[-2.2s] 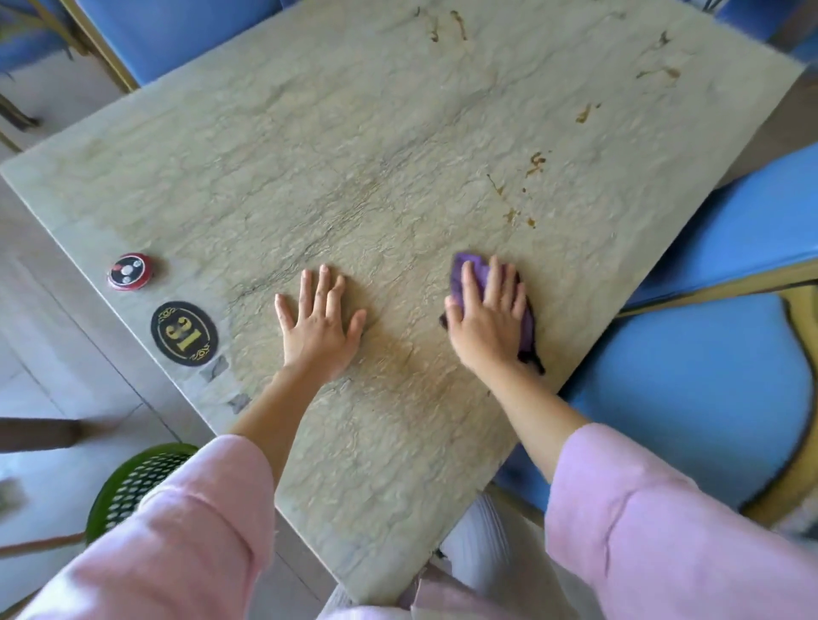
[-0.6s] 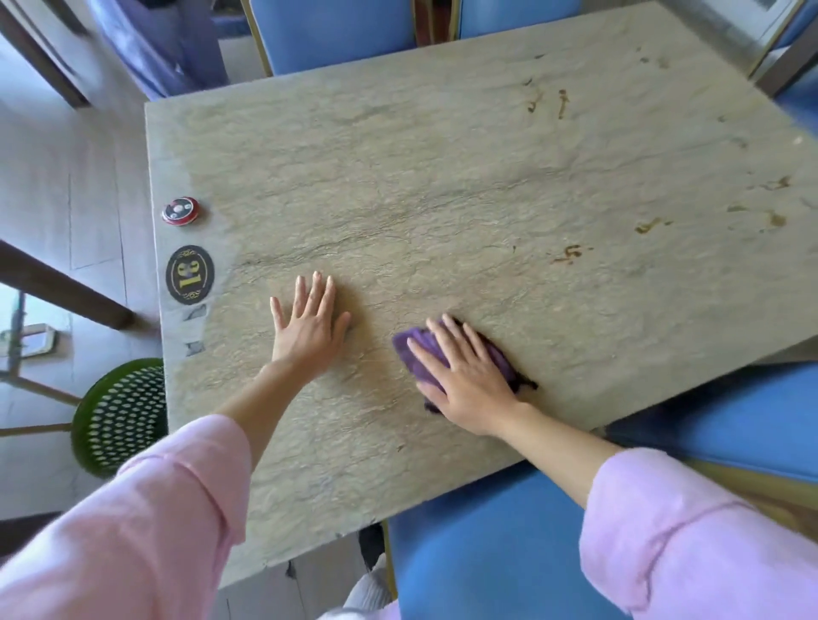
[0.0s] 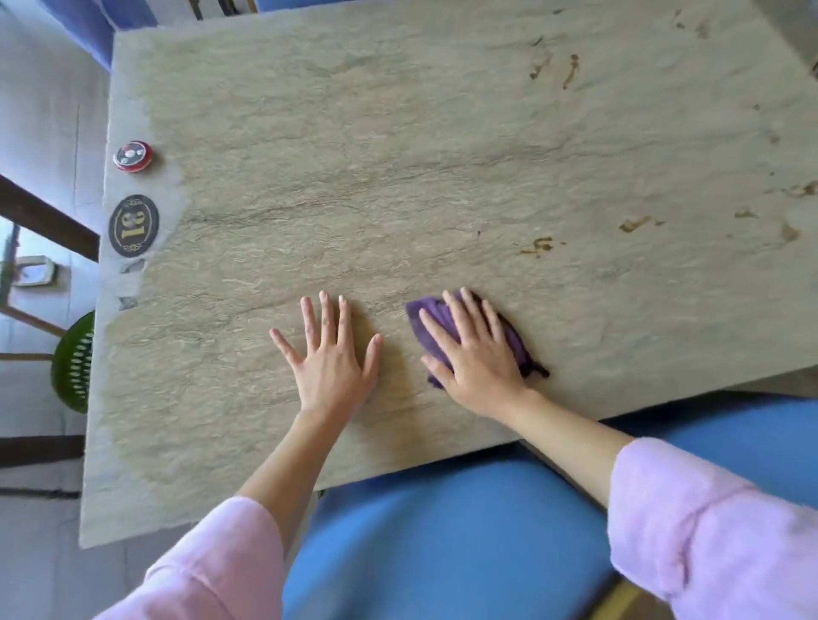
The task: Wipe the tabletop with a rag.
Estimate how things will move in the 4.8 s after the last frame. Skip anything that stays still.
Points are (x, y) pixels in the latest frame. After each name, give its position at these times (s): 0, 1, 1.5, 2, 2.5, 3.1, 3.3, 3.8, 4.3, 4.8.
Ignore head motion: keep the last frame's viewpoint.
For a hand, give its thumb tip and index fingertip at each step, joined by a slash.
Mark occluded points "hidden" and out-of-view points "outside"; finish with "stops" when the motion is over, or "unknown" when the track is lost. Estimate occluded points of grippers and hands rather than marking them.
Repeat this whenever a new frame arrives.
purple rag: (470, 337) (537, 225) (488, 240) (439, 272) (590, 239) (678, 264) (570, 326) (757, 252) outside (684, 269)
left hand: (378, 335)/(339, 300) (389, 331)/(342, 296) (389, 331)/(343, 296) (389, 332)/(342, 297) (392, 335)/(343, 297) (449, 330)/(409, 297) (482, 313)/(450, 285) (533, 295)/(495, 272) (567, 281)/(525, 256) (563, 283)/(522, 259)
right hand: (430, 360)/(429, 316) (499, 226)/(504, 201) (461, 246)/(452, 217) (418, 298)/(406, 267) (550, 246)/(556, 227) (641, 271)/(645, 252) (547, 345)/(538, 304) (723, 257)/(728, 237) (779, 244)/(789, 219) (654, 292)/(636, 255)

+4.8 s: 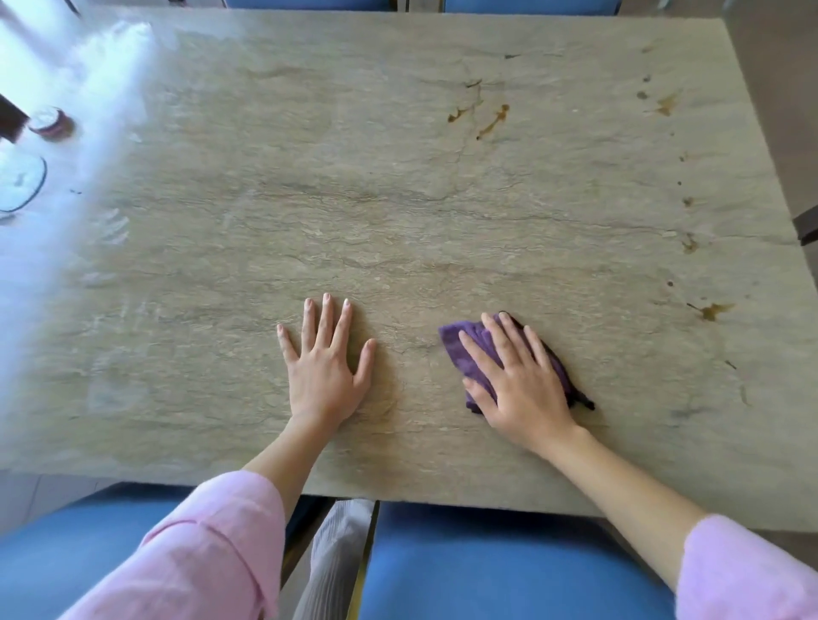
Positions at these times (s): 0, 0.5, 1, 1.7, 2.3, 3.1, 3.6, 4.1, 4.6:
purple rag: (509, 363) (413, 267) (591, 304) (622, 416) (728, 383) (689, 351) (720, 256) (767, 285) (643, 308)
left hand: (370, 342)/(345, 305) (369, 341)/(345, 304) (371, 342)/(344, 304) (490, 387)/(475, 344) (538, 407)/(516, 360) (572, 357)/(537, 328) (592, 345)/(548, 309) (590, 344)/(546, 310) (587, 346)/(542, 316)
right hand: (467, 379)/(468, 333) (377, 278)/(379, 245) (555, 294)/(579, 273) (574, 424)/(580, 376) (687, 379)/(698, 346) (647, 359)/(650, 321) (679, 244)/(699, 222) (724, 274)/(740, 251) (614, 333)/(597, 295)

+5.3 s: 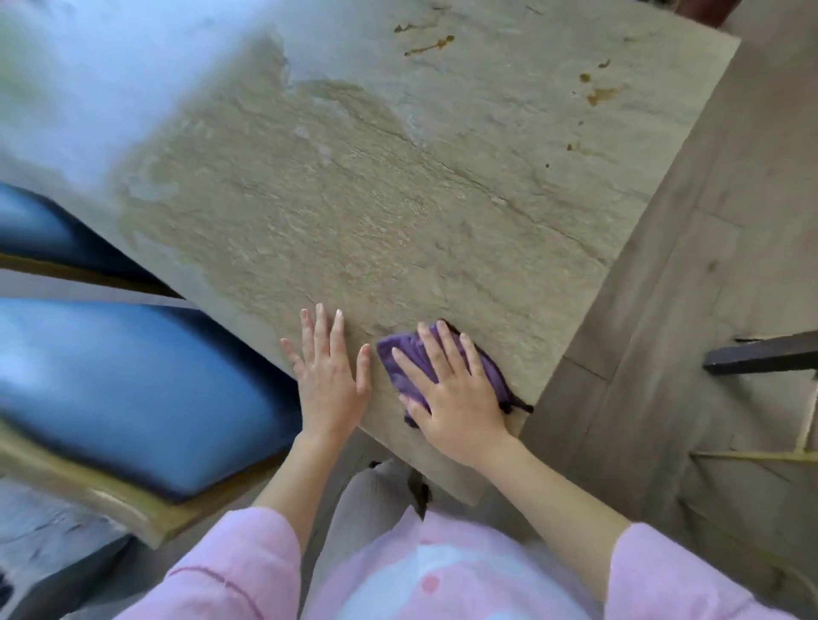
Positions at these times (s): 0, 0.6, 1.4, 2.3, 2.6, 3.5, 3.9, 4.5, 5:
purple rag: (445, 371) (466, 362) (527, 304) (614, 174) (548, 119) (454, 103) (481, 18) (499, 78) (455, 123)
left hand: (365, 346)/(337, 315) (379, 360)/(341, 322) (449, 314)/(408, 293) (461, 239)/(414, 227) (460, 239)/(413, 230) (448, 172)/(403, 175) stops
right hand: (409, 393)/(404, 343) (425, 381)/(426, 337) (510, 327)/(492, 293) (580, 187)/(575, 156) (511, 128)/(518, 102) (438, 121)/(418, 101) (454, 20)/(448, 4) (490, 103)/(462, 94) (447, 143)/(416, 134)

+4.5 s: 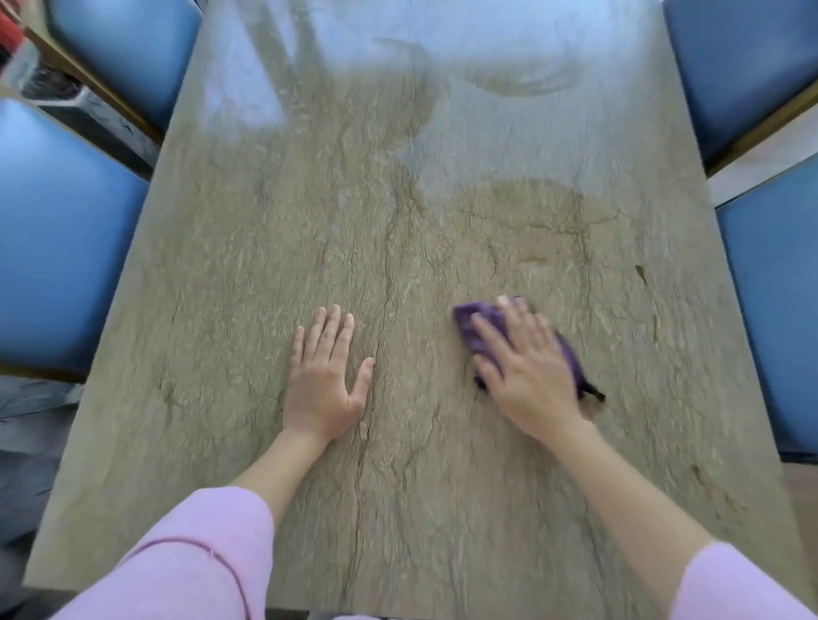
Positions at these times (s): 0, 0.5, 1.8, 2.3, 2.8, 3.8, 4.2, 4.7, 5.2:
purple rag: (520, 348) (432, 334) (648, 512) (715, 426) (706, 405) (629, 258) (643, 250) (632, 142) (592, 87)
left hand: (366, 361)/(345, 318) (361, 361)/(346, 319) (521, 509)/(495, 453) (561, 446)/(527, 403) (566, 356)/(532, 320) (569, 353)/(536, 321) (560, 355)/(523, 326) (564, 286)/(521, 286) (560, 252)/(513, 259)
right hand: (480, 357)/(481, 319) (393, 342)/(397, 303) (600, 501)/(621, 452) (671, 413)/(691, 375) (658, 406)/(664, 358) (608, 297)/(574, 261) (622, 283)/(587, 253) (604, 154)/(598, 120) (572, 113)/(550, 87)

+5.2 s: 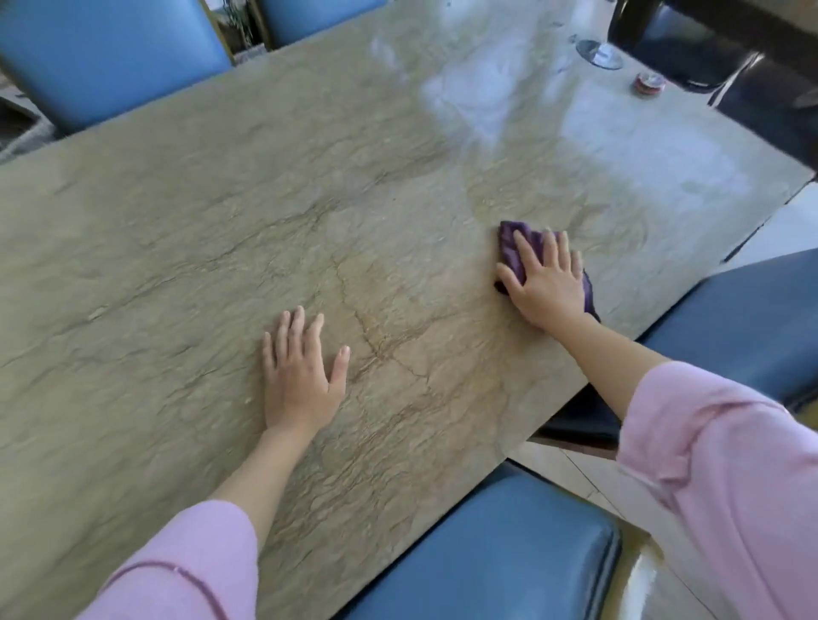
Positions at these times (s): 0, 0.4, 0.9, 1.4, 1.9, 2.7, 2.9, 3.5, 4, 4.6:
purple rag: (542, 270) (413, 319) (384, 219) (425, 190) (494, 297) (629, 257) (644, 225) (751, 189) (769, 169) (691, 108)
left hand: (341, 348)/(317, 321) (334, 347)/(316, 318) (334, 347)/(316, 321) (336, 347)/(319, 321) (337, 351)/(319, 324) (412, 326)/(380, 298) (492, 310)/(457, 279) (583, 255)/(546, 232) (636, 219)/(601, 199) (632, 222)/(600, 200)
right hand: (498, 272)/(515, 241) (399, 355)/(373, 324) (349, 240)/(352, 210) (392, 188)/(411, 169) (468, 297)/(473, 268) (591, 285)/(578, 241) (580, 244)/(599, 210) (697, 223)/(695, 185) (723, 212)/(710, 171) (640, 123)/(645, 104)

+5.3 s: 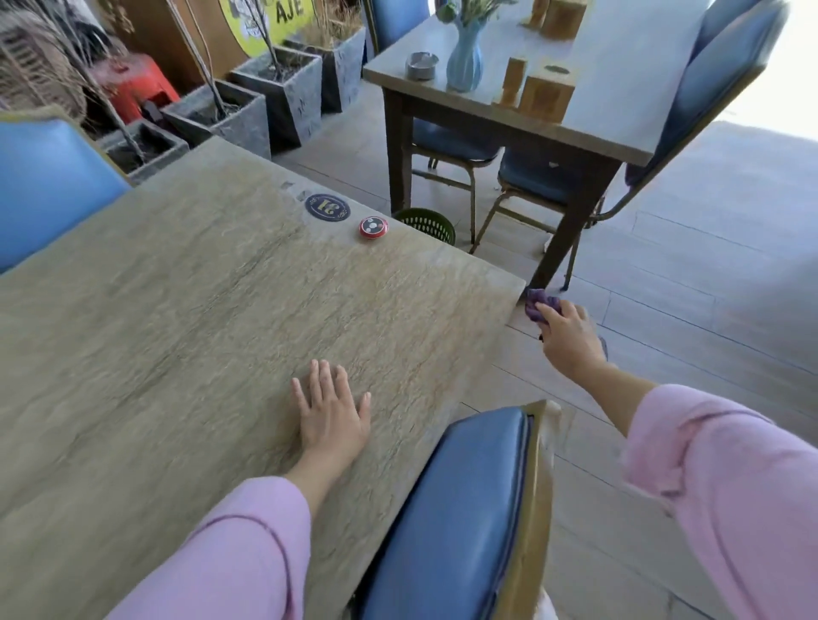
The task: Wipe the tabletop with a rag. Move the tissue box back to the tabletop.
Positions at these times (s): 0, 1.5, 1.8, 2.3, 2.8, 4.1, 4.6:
purple rag: (552, 314) (699, 49) (662, 54) (628, 89) (624, 83) (624, 83) hidden
wooden tissue box: (546, 93) (546, 93) (546, 93) (546, 93) (546, 88) (507, 88) (469, 144)
left hand: (364, 393)/(333, 370) (565, 107)/(541, 78) (542, 105)/(520, 84) (534, 85)/(505, 83) (529, 47)/(505, 73) (491, 69)/(481, 88) (458, 141)/(457, 167)
right hand: (540, 323)/(537, 306) (703, 53)/(697, 57) (655, 87)/(653, 82) (590, 113)/(591, 106) (570, 58)/(581, 77) (529, 59)/(513, 60) (502, 109)/(453, 114)

